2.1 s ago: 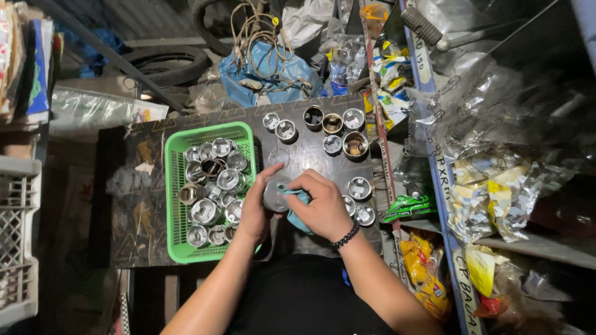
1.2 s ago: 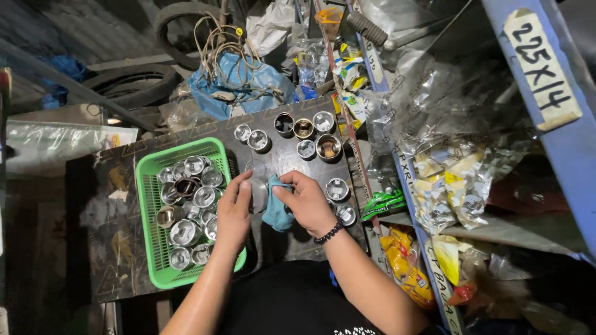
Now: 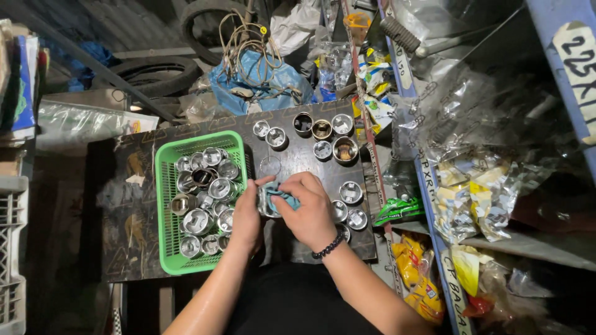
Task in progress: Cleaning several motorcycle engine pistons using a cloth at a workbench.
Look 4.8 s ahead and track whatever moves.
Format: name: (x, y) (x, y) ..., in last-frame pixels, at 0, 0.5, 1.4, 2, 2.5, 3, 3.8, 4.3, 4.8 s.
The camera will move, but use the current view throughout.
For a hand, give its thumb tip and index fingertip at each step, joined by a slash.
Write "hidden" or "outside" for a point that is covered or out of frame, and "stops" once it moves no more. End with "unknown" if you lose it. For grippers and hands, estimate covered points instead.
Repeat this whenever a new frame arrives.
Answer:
light blue cloth: (282, 195) (275, 201) (277, 188) (272, 211) (294, 193) (293, 202) (286, 201) (275, 201) (296, 192)
left hand: (251, 180)/(275, 177) (252, 178)/(274, 173) (247, 172)/(272, 173) (245, 185)/(270, 182) (245, 178)/(282, 169) (247, 180)/(280, 166) (248, 185)/(273, 180) (244, 186)/(263, 181) (253, 185)/(271, 179)
right hand: (272, 197)/(278, 191) (264, 228)/(274, 214) (275, 199)/(272, 192) (262, 237)/(276, 229) (292, 183)/(288, 193) (280, 195)/(276, 197) (276, 196)/(275, 200) (267, 212)/(276, 217) (295, 184)/(286, 185)

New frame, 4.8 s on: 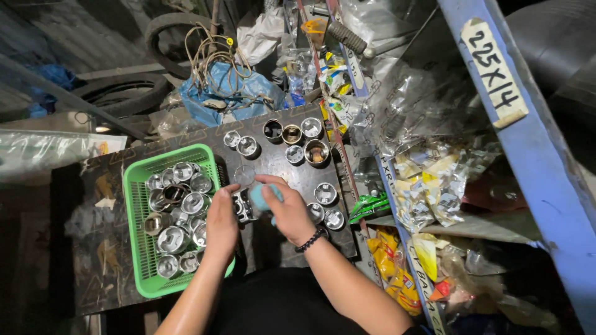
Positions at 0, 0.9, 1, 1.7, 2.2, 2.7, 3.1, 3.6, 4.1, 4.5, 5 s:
light blue cloth: (264, 196) (255, 213) (249, 216) (238, 225) (247, 251) (261, 246) (253, 235) (239, 221) (203, 235) (197, 234) (219, 208)
large silver piston: (244, 205) (238, 211) (231, 210) (228, 213) (223, 219) (228, 221) (235, 222) (230, 221) (176, 220) (178, 218) (181, 215)
left hand: (222, 193)/(240, 186) (224, 198)/(237, 193) (218, 198)/(232, 194) (220, 196)/(235, 201) (213, 204)/(224, 199) (219, 207)/(229, 204) (223, 211)/(229, 213) (230, 219)/(225, 216) (177, 219)/(165, 221) (179, 221)/(168, 219) (201, 199)/(190, 191)
right hand: (261, 189)/(254, 190) (244, 217)/(243, 205) (242, 221)/(238, 208) (229, 218)/(226, 215) (236, 233)/(228, 231) (246, 228)/(237, 224) (241, 243)/(240, 234) (240, 235)/(237, 226) (182, 230)/(194, 217) (182, 235)/(190, 216) (205, 211)/(213, 193)

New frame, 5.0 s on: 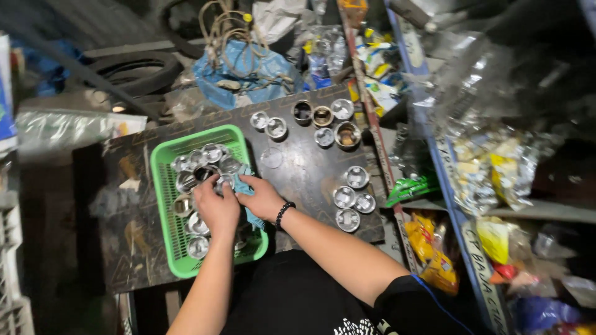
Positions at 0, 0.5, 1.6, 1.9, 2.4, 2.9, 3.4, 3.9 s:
light blue cloth: (247, 194) (291, 154) (292, 139) (298, 173) (307, 194) (312, 203) (307, 197) (309, 193)
silver piston: (277, 128) (277, 128) (286, 136) (294, 167) (301, 193) (305, 201) (297, 196) (293, 192)
left hand: (228, 184)/(216, 176) (279, 150)/(273, 138) (289, 154)/(284, 149) (292, 177)/(288, 171) (299, 208)/(293, 198) (301, 216)/(298, 207) (294, 214)/(286, 209) (301, 210)/(284, 204)
right hand: (234, 196)/(239, 178) (285, 157)/(291, 142) (298, 147)/(297, 137) (303, 178)/(303, 172) (311, 204)/(310, 195) (315, 209)/(316, 201) (306, 204)/(312, 193) (310, 199)/(306, 188)

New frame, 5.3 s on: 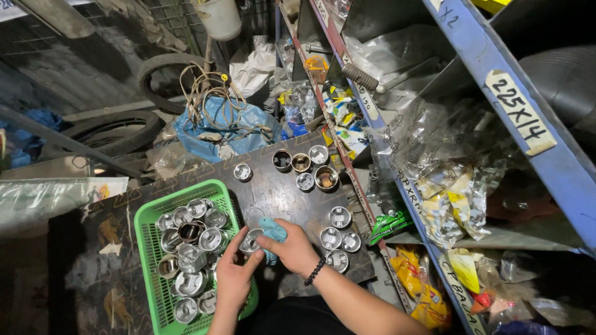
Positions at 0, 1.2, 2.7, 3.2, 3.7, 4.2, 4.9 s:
light blue cloth: (271, 234) (255, 247) (274, 259) (225, 267) (243, 258) (234, 256) (251, 256)
silver piston: (251, 242) (236, 232) (252, 245) (245, 250) (238, 255) (238, 255) (236, 242)
left hand: (262, 256)/(248, 230) (250, 241)/(227, 222) (252, 252)/(238, 227) (224, 244)/(242, 244) (224, 242)/(242, 245) (224, 236)/(241, 249) (219, 238)/(235, 223)
right hand: (260, 241)/(260, 226) (254, 246)/(246, 239) (283, 238)/(266, 233) (232, 283)/(219, 253) (250, 268)/(236, 245) (238, 277)/(231, 252) (250, 252)/(244, 231)

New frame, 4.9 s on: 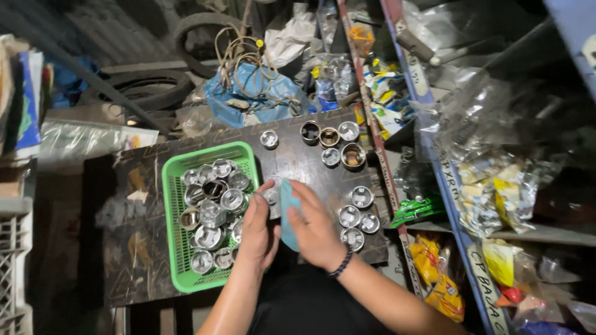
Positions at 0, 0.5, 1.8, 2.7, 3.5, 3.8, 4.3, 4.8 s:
light blue cloth: (289, 214) (287, 216) (292, 218) (295, 209) (290, 210) (282, 210) (286, 199) (286, 208)
left hand: (257, 194)/(272, 182) (269, 190)/(269, 176) (282, 210)/(278, 184) (276, 198)/(270, 177) (273, 200)/(281, 186) (276, 202)/(279, 189) (284, 205)/(287, 192) (286, 216)/(299, 216)
right hand: (289, 209)/(284, 189) (289, 211)/(284, 185) (296, 203)/(291, 185) (297, 208)/(291, 181) (286, 212)/(290, 177) (278, 223)/(290, 182) (278, 214)/(298, 173) (285, 216)/(293, 178)

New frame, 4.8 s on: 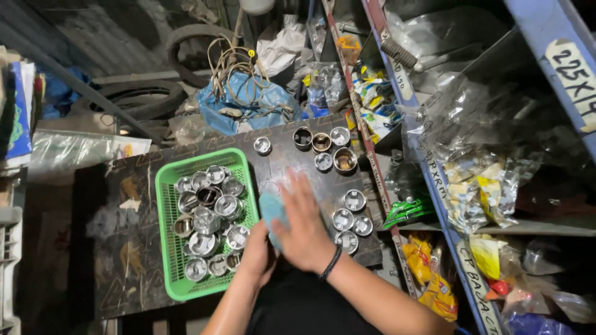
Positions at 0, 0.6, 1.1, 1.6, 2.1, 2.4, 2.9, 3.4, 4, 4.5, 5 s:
light blue cloth: (272, 212) (266, 216) (280, 197) (268, 206) (288, 186) (284, 183) (287, 182) (260, 206) (280, 188) (285, 188) (260, 196)
silver piston: hidden (249, 206) (261, 207) (250, 203) (273, 201) (267, 196) (268, 194) (242, 200) (260, 199) (273, 210) (244, 202)
left hand: (273, 221)/(286, 220) (253, 207)/(251, 192) (268, 209)/(255, 190) (265, 204)/(238, 189) (290, 207)/(266, 185) (285, 200)/(263, 178) (280, 196)/(260, 176) (236, 198)/(235, 183) (260, 200)/(249, 188) (259, 205)/(256, 186) (253, 201)/(248, 192)
right hand: (270, 220)/(278, 183) (269, 228)/(259, 200) (271, 217)/(268, 197) (258, 233)/(259, 197) (288, 191)/(272, 192) (281, 192)/(270, 193) (279, 194)/(272, 187) (266, 219)/(259, 197) (275, 208)/(266, 210) (289, 197)/(277, 203) (266, 224)/(267, 193)

